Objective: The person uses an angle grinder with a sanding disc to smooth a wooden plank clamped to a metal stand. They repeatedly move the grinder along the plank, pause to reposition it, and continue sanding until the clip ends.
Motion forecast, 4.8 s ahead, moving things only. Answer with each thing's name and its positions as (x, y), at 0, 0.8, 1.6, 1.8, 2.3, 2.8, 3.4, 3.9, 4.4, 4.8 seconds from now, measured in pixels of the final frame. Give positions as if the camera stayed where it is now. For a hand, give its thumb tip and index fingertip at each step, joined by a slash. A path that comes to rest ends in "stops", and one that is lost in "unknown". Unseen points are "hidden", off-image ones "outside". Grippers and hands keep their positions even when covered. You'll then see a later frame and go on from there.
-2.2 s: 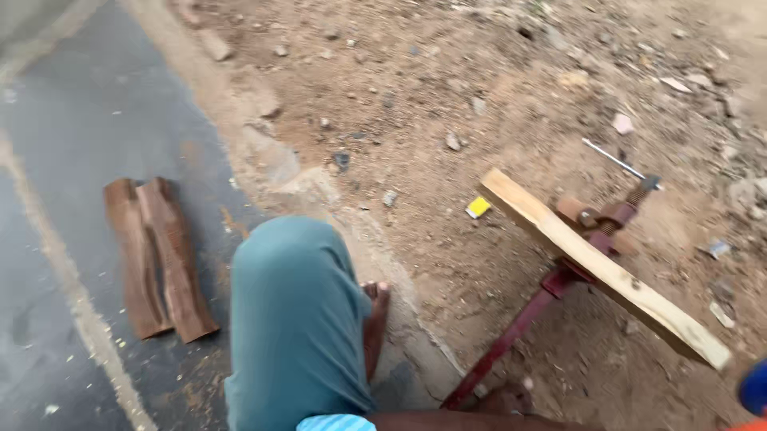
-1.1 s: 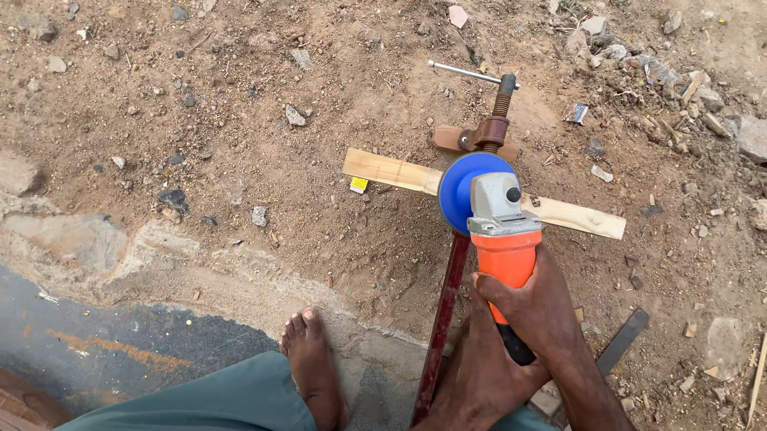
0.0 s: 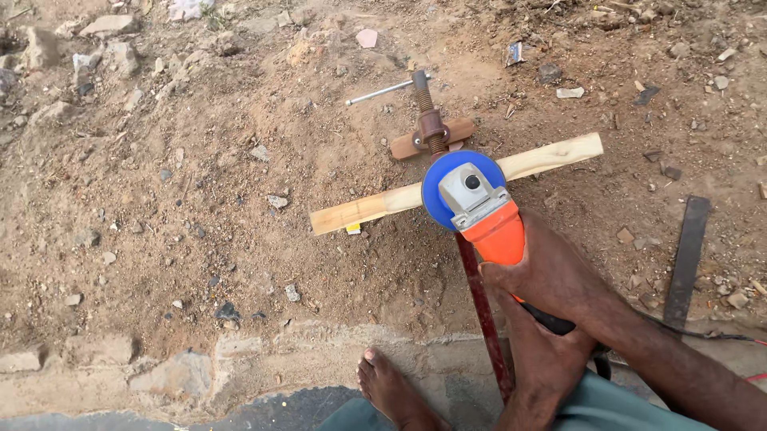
orange angle grinder with blue sanding disc: (491, 224) (468, 218) (524, 208) (539, 204) (545, 209) (492, 228) (562, 215) (516, 221) (562, 212) (619, 200)
left hand: (602, 313)/(532, 271) (576, 301)/(488, 266) (648, 314)/(554, 270) (669, 312)/(573, 257) (681, 327)/(569, 263) (624, 315)/(533, 276) (711, 330)/(587, 272) (658, 310)/(544, 266) (702, 316)/(582, 268) (764, 314)/(636, 258)
right hand: (484, 267)/(496, 222) (464, 263)/(480, 217) (519, 260)/(549, 211) (531, 259)/(568, 205) (530, 265)/(559, 214) (490, 279)/(508, 226) (562, 273)/(594, 223) (525, 278)/(539, 227) (571, 270)/(588, 211) (624, 258)/(645, 209)

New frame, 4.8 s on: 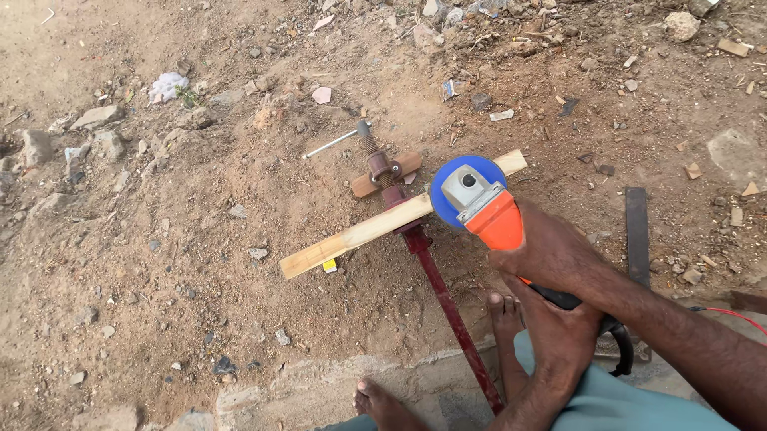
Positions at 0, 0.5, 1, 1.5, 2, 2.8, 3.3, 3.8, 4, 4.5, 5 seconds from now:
orange angle grinder with blue sanding disc: (491, 214) (440, 236) (434, 251) (489, 226) (431, 248) (498, 224) (576, 190) (509, 221) (460, 246) (502, 251) (527, 235)
left hand: (604, 288)/(520, 258) (548, 302)/(471, 276) (537, 310)/(473, 287) (608, 299)/(519, 266) (537, 300)/(462, 281) (616, 298)/(525, 267) (701, 261)/(601, 229) (623, 288)/(529, 257) (571, 312)/(498, 282) (597, 325)/(510, 276) (607, 312)/(516, 263)
right hand: (497, 261)/(514, 218) (444, 283)/(457, 237) (436, 295)/(450, 250) (490, 271)/(512, 229) (437, 294)/(450, 244) (501, 271)/(515, 224) (575, 232)/(579, 199) (510, 263)/(520, 220) (466, 290)/(476, 241) (502, 285)/(512, 251) (520, 271)/(532, 239)

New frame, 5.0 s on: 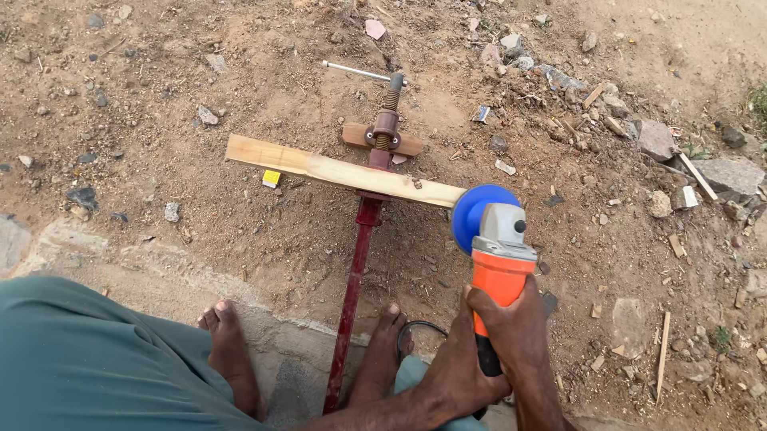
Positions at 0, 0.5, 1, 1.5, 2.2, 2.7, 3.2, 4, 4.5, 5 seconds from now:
orange angle grinder with blue sanding disc: (500, 265) (431, 254) (497, 269) (520, 269) (398, 241) (416, 231) (477, 236) (602, 268) (508, 240) (556, 260)
left hand: (525, 371)/(470, 282) (480, 359)/(422, 288) (541, 366)/(492, 283) (543, 368)/(488, 276) (433, 352)/(380, 272) (452, 348)/(403, 270) (512, 359)/(474, 296) (637, 383)/(583, 314) (544, 351)/(505, 305) (581, 378)/(533, 305)
right hand: (471, 291)/(496, 271) (409, 285)/(429, 271) (472, 294)/(490, 273) (492, 290)/(509, 274) (370, 270)/(398, 246) (389, 261)/(417, 242) (458, 277)/(496, 250) (579, 293)/(596, 274) (505, 280)/(528, 257) (548, 291)/(571, 270)

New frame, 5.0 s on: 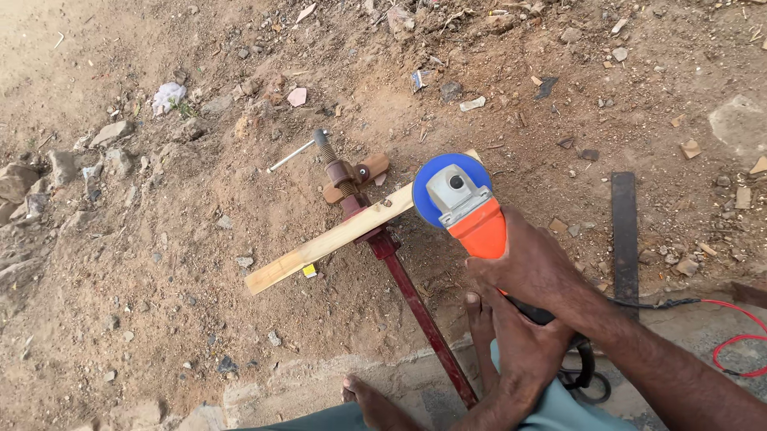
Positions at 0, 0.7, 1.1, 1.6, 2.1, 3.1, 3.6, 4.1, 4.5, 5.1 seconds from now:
orange angle grinder with blue sanding disc: (475, 221) (538, 179) (525, 192) (477, 218) (513, 201) (506, 214) (457, 227) (486, 206) (530, 181) (658, 236)
left hand: (583, 309)/(492, 271) (638, 256)/(566, 224) (615, 284)/(539, 247) (575, 294)/(492, 253) (586, 284)/(505, 238) (584, 292)/(492, 251) (539, 307)/(465, 267) (577, 281)/(498, 245) (609, 266)/(515, 221) (604, 394)/(587, 310)
right hand: (469, 266)/(495, 220) (531, 218)/(536, 192) (518, 233)/(526, 197) (474, 259)/(484, 226) (508, 232)/(510, 219) (501, 248)/(506, 228) (452, 267)/(464, 233) (482, 246)/(494, 212) (526, 211)/(529, 198) (642, 268)/(629, 245)

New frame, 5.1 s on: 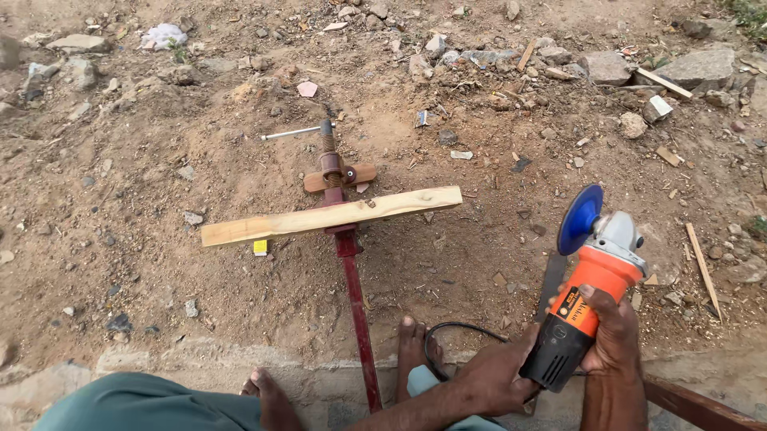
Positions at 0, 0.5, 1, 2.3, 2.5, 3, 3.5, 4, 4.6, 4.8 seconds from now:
orange angle grinder with blue sanding disc: (603, 272) (588, 316) (615, 401) hidden hidden hidden hidden hidden hidden hidden
pale curved wooden plank: (332, 217) (332, 217) (332, 217) (332, 217) (332, 217) (332, 217) (332, 217) (303, 222) (318, 214) (312, 219)
clamp screw with silver T-handle: (297, 132) (297, 132) (297, 132) (297, 132) (297, 132) (301, 127) (297, 126) (318, 95) (310, 110) (304, 94)
left hand: (533, 392)/(532, 324) (550, 430)/(514, 374) (364, 272)/(354, 274) (323, 256)/(325, 243) (283, 195)/(266, 194) (315, 109)/(291, 115) (300, 91)/(272, 109) (290, 95)/(275, 92) (288, 115)/(292, 106) (278, 110)/(280, 95)
right hand: (588, 291)/(578, 277) (532, 343)/(579, 321) outside/(579, 386) (413, 340)/(429, 338) (376, 331)/(396, 322) (363, 307)/(371, 294) (281, 201)/(269, 170) (266, 224)/(263, 202) (272, 207)/(268, 181) (269, 213)/(262, 185)

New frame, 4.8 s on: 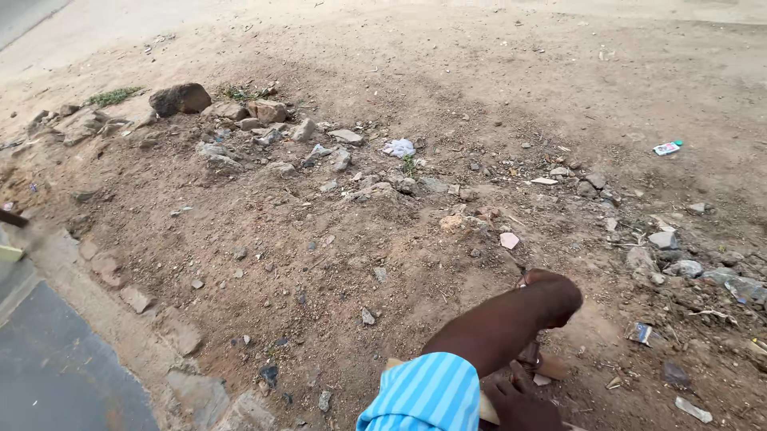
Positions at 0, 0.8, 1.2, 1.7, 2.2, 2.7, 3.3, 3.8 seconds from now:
pale curved wooden plank: (491, 407) (523, 364) (483, 405) (507, 420) (500, 425) (504, 419) (505, 411) (495, 404)
clamp screw with silver T-handle: (545, 291) (558, 331) (558, 331) (558, 331) (558, 331) (558, 331) (558, 321) (522, 309)
left hand: (549, 338)/(549, 314) (489, 357)/(493, 329) (438, 387)/(427, 371) (440, 413)/(433, 376) outside/(435, 398) (441, 417)/(421, 380) (467, 382)/(448, 356) (451, 366)/(445, 347)
right hand: (488, 426)/(487, 383) outside outside outside outside outside (576, 333)/(581, 332) (521, 290)/(526, 284)

